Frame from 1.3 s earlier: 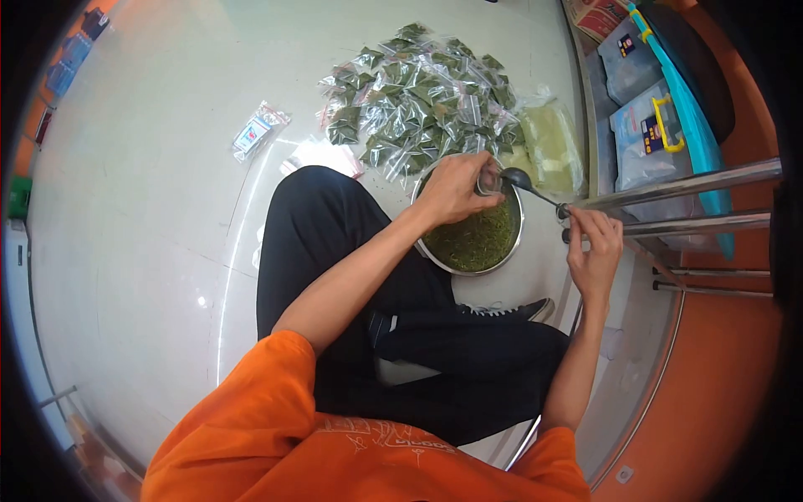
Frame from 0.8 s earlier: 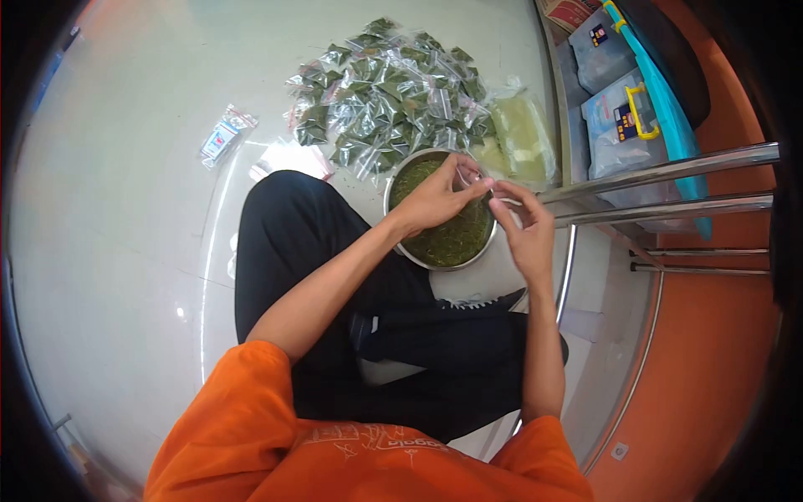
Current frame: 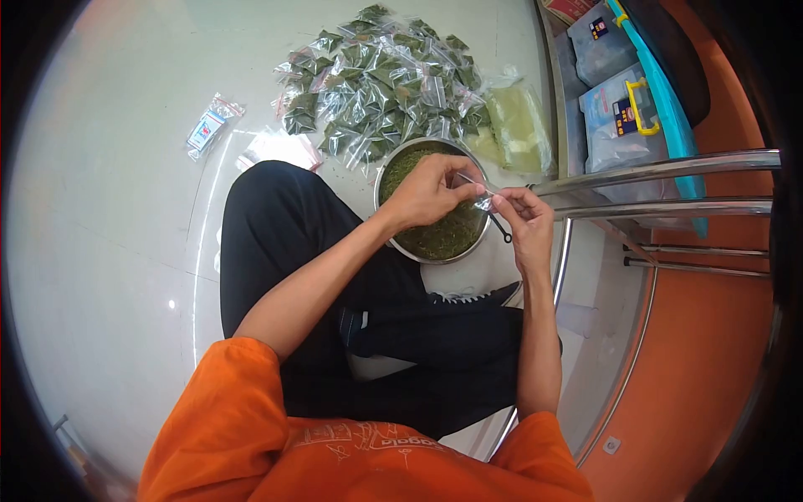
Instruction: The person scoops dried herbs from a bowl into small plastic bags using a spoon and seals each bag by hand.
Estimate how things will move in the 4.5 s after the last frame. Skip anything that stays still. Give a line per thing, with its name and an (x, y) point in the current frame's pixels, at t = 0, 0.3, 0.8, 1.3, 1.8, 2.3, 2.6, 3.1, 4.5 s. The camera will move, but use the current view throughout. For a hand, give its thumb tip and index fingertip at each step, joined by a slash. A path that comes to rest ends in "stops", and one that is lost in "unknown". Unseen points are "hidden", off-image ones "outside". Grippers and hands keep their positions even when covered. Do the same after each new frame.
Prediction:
small clear zip bag of herbs: (478, 197) (478, 201) (477, 200) (474, 199) (483, 189) (447, 54) (273, 99) hidden hidden
left hand: (480, 192)/(476, 191) (483, 192)/(484, 190) (481, 188)/(475, 188) (481, 187)/(477, 181) (479, 187)/(475, 178) (470, 191)/(461, 184) (484, 181)/(481, 167) (485, 182)/(476, 178) (480, 172)/(473, 162)
right hand: (496, 198)/(494, 193) (499, 198)/(499, 193) (497, 199)/(497, 194) (493, 197)/(494, 194) (496, 199)/(498, 196) (481, 59)/(475, 61) (277, 99)/(287, 98) (264, 218)/(256, 163) (502, 456)/(508, 438)

